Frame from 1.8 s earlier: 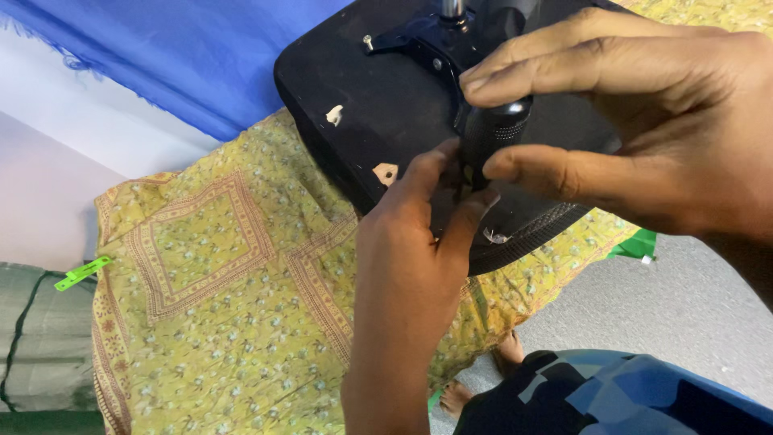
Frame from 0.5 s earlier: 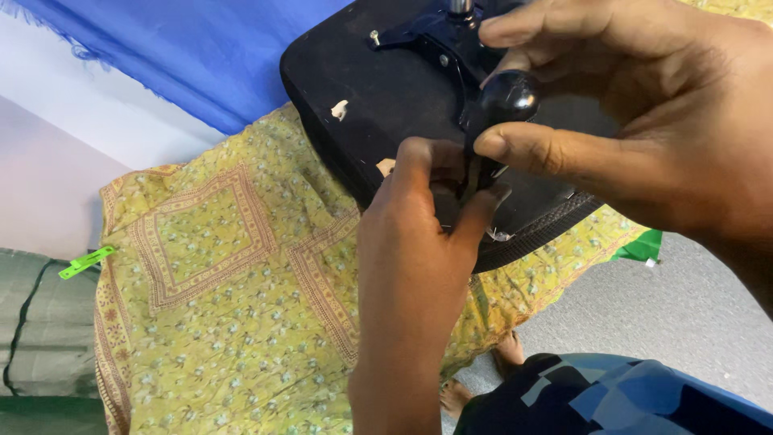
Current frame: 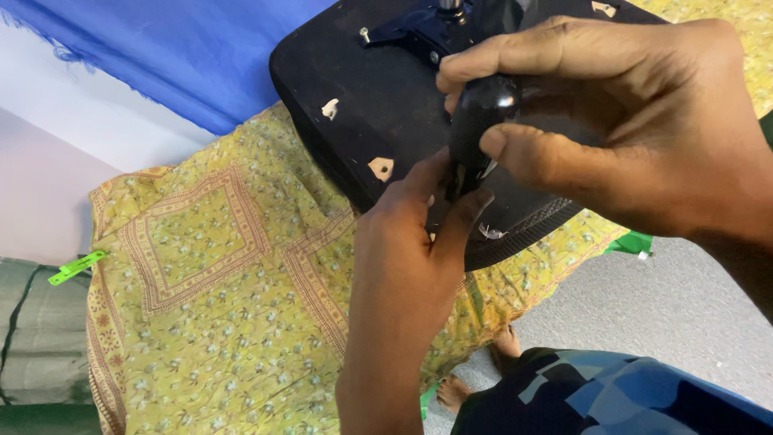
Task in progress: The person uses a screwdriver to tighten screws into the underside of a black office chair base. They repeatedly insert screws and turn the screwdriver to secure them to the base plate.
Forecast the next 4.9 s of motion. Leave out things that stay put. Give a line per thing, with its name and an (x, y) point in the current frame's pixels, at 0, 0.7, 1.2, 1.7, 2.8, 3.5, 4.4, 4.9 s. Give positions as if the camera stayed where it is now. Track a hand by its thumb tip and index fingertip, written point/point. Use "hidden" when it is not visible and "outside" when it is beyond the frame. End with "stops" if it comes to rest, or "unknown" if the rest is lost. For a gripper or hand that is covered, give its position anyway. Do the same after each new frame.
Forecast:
black-handled screwdriver: (477, 130) (482, 124) (473, 138) (483, 135) (485, 133) (477, 133) (479, 147) (491, 128)
left hand: (482, 191)/(462, 158) (487, 179)/(460, 138) (499, 178)/(467, 120) (525, 167)/(486, 111) (508, 179)/(470, 134) (503, 175)/(457, 135) (502, 182)/(476, 124) (522, 180)/(488, 141)
right hand: (491, 140)/(464, 74) (483, 147)/(464, 79) (490, 155)/(475, 78) (495, 162)/(474, 81) (490, 155)/(471, 100) (492, 158)/(472, 97) (505, 171)/(474, 128) (517, 141)/(503, 75)

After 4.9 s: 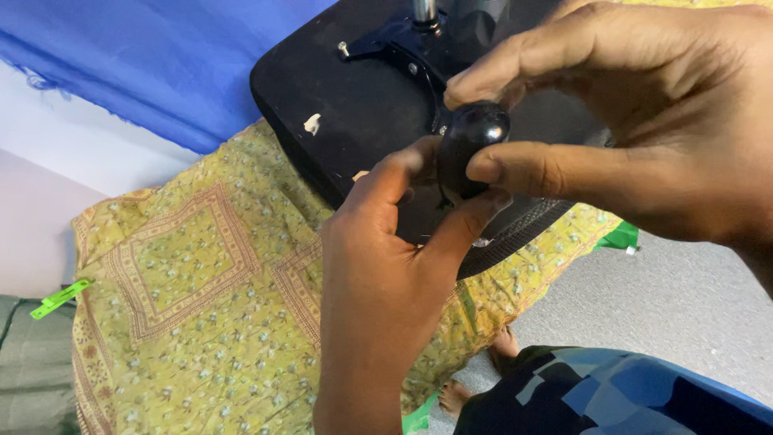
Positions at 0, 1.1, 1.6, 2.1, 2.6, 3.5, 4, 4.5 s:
black-handled screwdriver: (466, 149) (458, 166) (465, 152) (455, 161) (455, 158) (458, 155) (455, 160) (462, 163)
left hand: (500, 197)/(466, 159) (492, 195)/(464, 144) (496, 190)/(458, 143) (486, 191)/(454, 146) (487, 195)/(457, 151) (495, 196)/(448, 151) (482, 198)/(447, 136) (481, 202)/(450, 149)
right hand: (490, 161)/(471, 100) (468, 178)/(452, 129) (483, 176)/(466, 117) (463, 193)/(444, 120) (473, 182)/(449, 133) (477, 172)/(454, 124) (492, 165)/(455, 120) (495, 166)/(464, 143)

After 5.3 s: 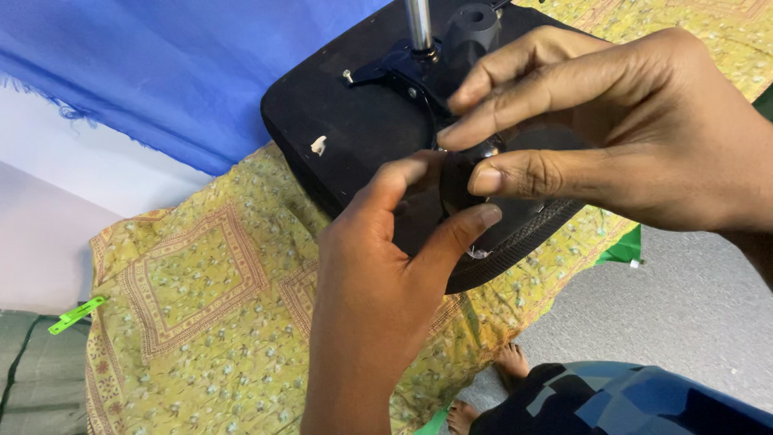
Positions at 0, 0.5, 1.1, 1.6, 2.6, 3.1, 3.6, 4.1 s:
black-handled screwdriver: (463, 174) (467, 168) (459, 163) (454, 164) (462, 153) (461, 171) stops
left hand: (497, 211)/(459, 170) (495, 212)/(465, 164) (464, 204)/(453, 160) (468, 206)/(450, 153) (455, 200)/(436, 163) (481, 205)/(450, 168) (475, 211)/(449, 169) (452, 198)/(436, 155)
right hand: (493, 181)/(465, 145) (498, 190)/(461, 146) (487, 174)/(454, 138) (485, 168)/(449, 135) (485, 149)/(455, 112) (490, 175)/(467, 141) (476, 179)/(453, 146) (491, 165)/(458, 136)

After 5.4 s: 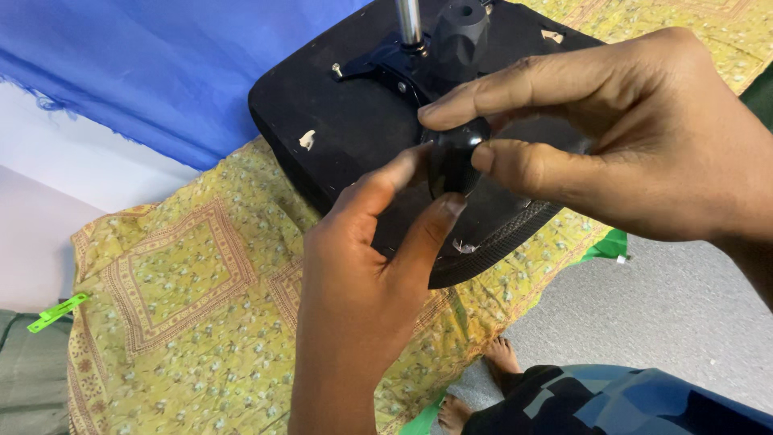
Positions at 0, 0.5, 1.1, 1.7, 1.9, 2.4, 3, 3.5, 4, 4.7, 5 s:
black-handled screwdriver: (454, 157) (452, 169) (448, 168) (443, 178) (453, 163) (446, 173) (454, 167) (460, 174) (458, 176) (449, 188) (443, 185)
left hand: (459, 203)/(441, 155) (479, 212)/(433, 151) (483, 203)/(425, 178) (483, 207)/(420, 170) (477, 202)/(438, 157) (480, 202)/(424, 165) (485, 202)/(437, 165) (488, 218)/(455, 172) (476, 228)/(460, 168) (478, 227)/(464, 182) (479, 218)/(446, 186)
right hand: (492, 157)/(455, 122) (484, 181)/(449, 139) (479, 177)/(444, 140) (472, 176)/(447, 153) (487, 156)/(456, 127) (476, 174)/(452, 151) (476, 180)/(457, 138) (484, 193)/(456, 152) (492, 182)/(445, 148) (482, 194)/(436, 171) (464, 193)/(441, 156)

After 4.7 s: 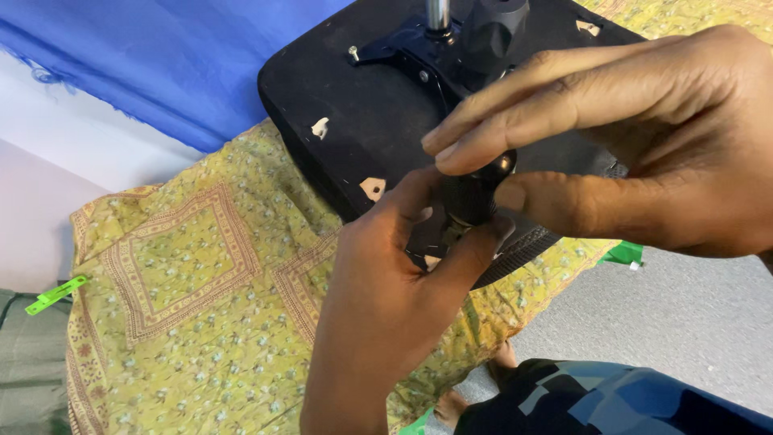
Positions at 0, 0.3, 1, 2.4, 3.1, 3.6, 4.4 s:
black-handled screwdriver: (473, 187) (466, 184) (479, 181) (464, 177) (467, 168) stops
left hand: (502, 229)/(487, 181) (501, 219)/(466, 184) (511, 224)/(465, 177) (497, 201)/(446, 159) (508, 190)/(448, 135) (487, 197)/(449, 150) (501, 195)/(453, 146)
right hand: (509, 195)/(463, 169) (490, 193)/(467, 154) (502, 181)/(494, 164) (484, 181)/(460, 142) (484, 176)/(466, 134) (493, 166)/(471, 120) (482, 181)/(463, 130)

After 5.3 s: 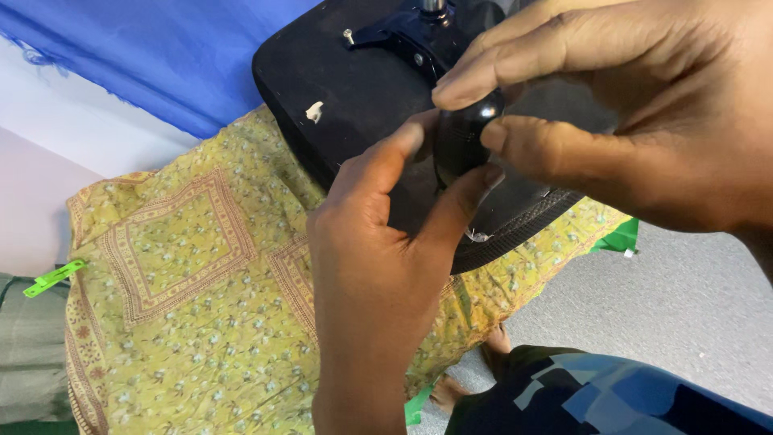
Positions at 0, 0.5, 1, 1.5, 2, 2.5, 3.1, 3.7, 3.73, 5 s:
black-handled screwdriver: (463, 137) (461, 134) (463, 136) (460, 145) (463, 155) (470, 135) (458, 149) (459, 140) (458, 141) (455, 146)
left hand: (490, 170)/(443, 119) (490, 173)/(444, 120) (485, 172)/(441, 122) (488, 176)/(453, 133) (495, 183)/(466, 156) (497, 180)/(466, 145) (496, 183)/(459, 149) (493, 184)/(458, 142) (491, 183)/(457, 141) (472, 188)/(450, 154)
right hand: (489, 135)/(463, 105) (486, 141)/(463, 94) (480, 159)/(459, 104) (482, 172)/(453, 106) (491, 163)/(455, 126) (488, 153)/(457, 47) (487, 160)/(458, 116) (484, 161)/(454, 80) (480, 163)/(450, 84) (466, 187)/(444, 96)

